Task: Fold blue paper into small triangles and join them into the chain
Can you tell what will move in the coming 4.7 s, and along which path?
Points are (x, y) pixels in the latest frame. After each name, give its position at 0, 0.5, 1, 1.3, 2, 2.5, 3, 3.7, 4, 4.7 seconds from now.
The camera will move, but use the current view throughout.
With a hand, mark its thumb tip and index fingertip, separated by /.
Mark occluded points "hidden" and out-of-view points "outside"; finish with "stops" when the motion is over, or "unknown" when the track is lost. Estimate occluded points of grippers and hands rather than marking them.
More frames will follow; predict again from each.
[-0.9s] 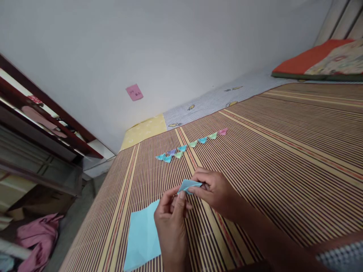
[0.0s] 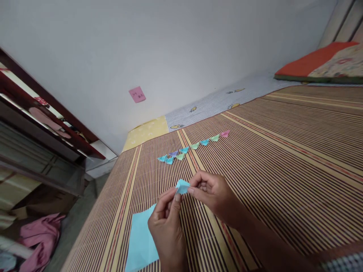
blue paper folded into a small triangle: (183, 187) (183, 190) (182, 195) (182, 196) (191, 202) (190, 194) (184, 196) (189, 192) (188, 190) (186, 191)
left hand: (179, 194)/(176, 190) (177, 193)/(169, 191) (177, 193)/(176, 195) (179, 193)/(178, 194) (186, 194)/(186, 201) (184, 192)/(184, 197) (179, 195)/(177, 195) (184, 191)/(181, 187) (189, 190)/(179, 179) (185, 193)/(181, 185)
right hand: (188, 188)/(192, 191) (187, 191)/(188, 186) (190, 191)/(192, 198) (190, 191)/(192, 198) (192, 187)/(198, 196) (190, 198)/(197, 205) (189, 202)/(192, 207) (192, 192)/(192, 196) (195, 188)/(185, 188) (191, 192)/(190, 194)

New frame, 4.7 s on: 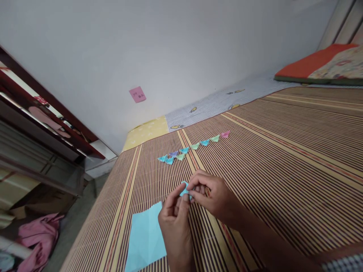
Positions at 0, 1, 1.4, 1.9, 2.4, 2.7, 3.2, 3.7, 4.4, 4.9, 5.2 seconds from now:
blue paper folded into a small triangle: (187, 191) (194, 195) (193, 194) (188, 192) (186, 195) (184, 196) (187, 196) (188, 194) (191, 202) (183, 189) (183, 190)
left hand: (186, 193)/(181, 185) (190, 193)/(188, 194) (188, 199)/(185, 193) (184, 200)/(181, 191) (181, 199)/(181, 196) (180, 198)/(180, 198) (183, 197)/(178, 196) (185, 195)/(186, 196) (186, 195)/(188, 200) (180, 193)/(178, 195) (180, 192)/(173, 185)
right hand: (191, 193)/(191, 194) (192, 186)/(195, 195) (193, 186)/(192, 186) (194, 196)/(183, 188) (189, 194)/(188, 196) (187, 193)/(190, 198) (190, 191)/(191, 194) (190, 189)/(190, 194) (190, 197)/(195, 201) (186, 196)/(187, 196) (191, 191)/(193, 197)

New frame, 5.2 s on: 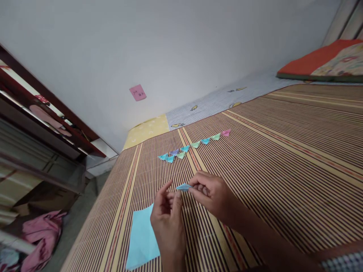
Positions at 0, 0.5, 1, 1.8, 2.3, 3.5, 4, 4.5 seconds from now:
blue paper folded into a small triangle: (183, 187) (181, 188) (180, 188) (181, 190) (183, 191) (187, 193) (190, 198) (189, 194)
left hand: (180, 190)/(173, 183) (180, 193)/(176, 190) (178, 194)/(176, 192) (177, 191)/(181, 198) (182, 192)/(183, 193) (185, 197)/(185, 198) (187, 196)/(186, 198) (181, 194)/(180, 195)
right hand: (191, 188)/(193, 194) (189, 187)/(184, 191) (187, 191)/(187, 194) (187, 189)/(189, 189) (185, 190)/(185, 191) (190, 195)/(180, 191) (192, 193)/(191, 197) (195, 189)/(195, 195)

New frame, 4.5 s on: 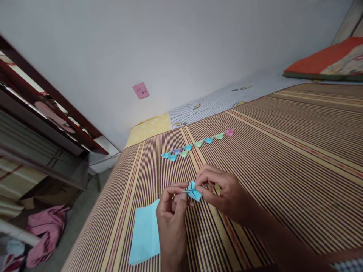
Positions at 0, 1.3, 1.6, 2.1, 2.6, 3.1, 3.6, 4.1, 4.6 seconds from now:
left hand: (185, 191)/(184, 193) (194, 195)/(193, 195) (193, 194)/(194, 198) (191, 193)/(191, 197) (191, 193)/(194, 194) (181, 186)/(180, 177) (181, 189)/(181, 180) (188, 188)/(185, 180) (183, 188)/(191, 181)
right hand: (199, 187)/(200, 193) (198, 191)/(197, 196) (198, 190)/(198, 195) (198, 191)/(198, 192) (200, 184)/(202, 191) (201, 182)/(203, 188) (199, 185)/(196, 187) (196, 192)/(190, 195) (195, 195)/(188, 194)

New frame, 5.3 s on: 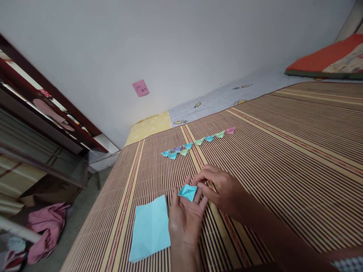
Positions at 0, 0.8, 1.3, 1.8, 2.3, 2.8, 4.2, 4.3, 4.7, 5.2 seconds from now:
blue paper folded into a small triangle: (188, 193) (188, 193) (198, 174) (197, 148) stops
left hand: (178, 185)/(187, 176) (179, 184)/(188, 176) (161, 190)/(167, 181) (169, 185)/(173, 180) (173, 186)/(177, 181) stops
right hand: (200, 182)/(196, 186) (201, 188)/(196, 195) (211, 170)/(207, 175) (200, 147)/(201, 147) (199, 148)/(200, 146) (196, 146)/(196, 144) (194, 142)/(195, 140) (193, 140)/(195, 138) (201, 138)/(202, 136) (197, 140)/(198, 136)

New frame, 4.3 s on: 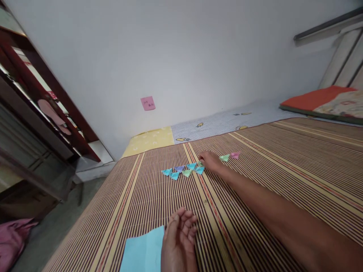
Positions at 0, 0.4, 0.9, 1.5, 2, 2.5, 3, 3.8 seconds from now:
right hand: (198, 160)/(199, 157) (205, 158)/(207, 156) (202, 160)/(202, 156) (200, 162)/(200, 158) (203, 155)/(204, 153) (211, 158)/(212, 154) (211, 160)/(211, 156) (225, 152)/(225, 149)

